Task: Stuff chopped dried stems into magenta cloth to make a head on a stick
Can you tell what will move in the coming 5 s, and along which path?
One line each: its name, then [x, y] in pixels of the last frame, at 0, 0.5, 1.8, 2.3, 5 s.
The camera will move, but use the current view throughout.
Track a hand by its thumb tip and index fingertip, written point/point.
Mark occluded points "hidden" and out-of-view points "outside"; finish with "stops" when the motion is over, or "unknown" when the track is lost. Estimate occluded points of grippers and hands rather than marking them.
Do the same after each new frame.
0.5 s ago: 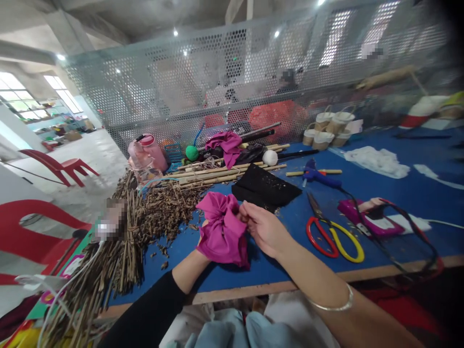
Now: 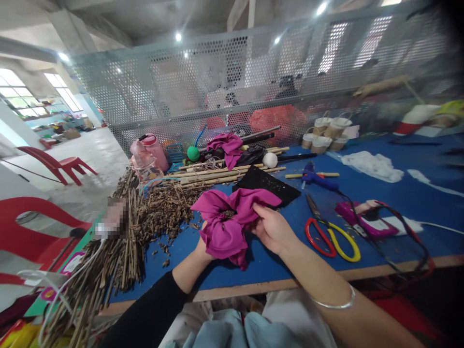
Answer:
magenta cloth with chopped stem filling: [229, 222] [227, 219] [227, 226] [232, 229] [244, 228]
right hand: [247, 204]/[242, 208] [233, 232]/[223, 232] [237, 217]/[235, 202] [228, 221]/[228, 218] unknown

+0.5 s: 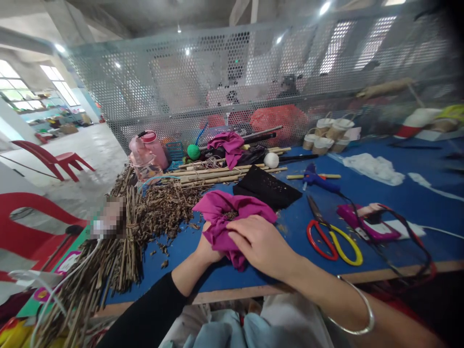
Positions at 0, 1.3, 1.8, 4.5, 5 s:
magenta cloth with chopped stem filling: [231, 220] [229, 227] [234, 230] [249, 231] [252, 224]
right hand: [236, 234]/[226, 233] [240, 218]/[237, 202] [231, 222]/[230, 219] unknown

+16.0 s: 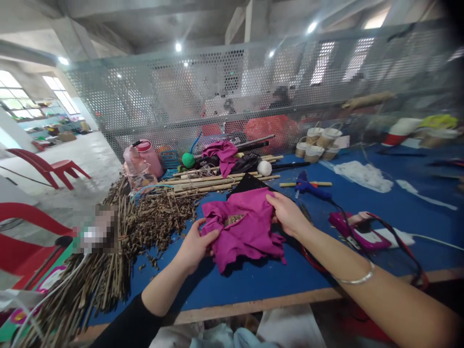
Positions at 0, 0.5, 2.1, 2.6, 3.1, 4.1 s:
magenta cloth with chopped stem filling: [241, 228] [237, 229] [240, 241] stops
red and yellow handled scissors: [308, 220] [308, 220] [308, 220] [313, 237] [319, 258] hidden
small dried stem sprig: hidden hidden hidden hidden [197, 203] [234, 233]
left hand: [221, 227]/[210, 220] [206, 234]/[210, 217] [187, 220]/[185, 209] [161, 204]/[164, 207] [196, 205]/[195, 214] [236, 228]/[233, 235]
right hand: [264, 197]/[260, 201] [249, 241]/[252, 220] unknown

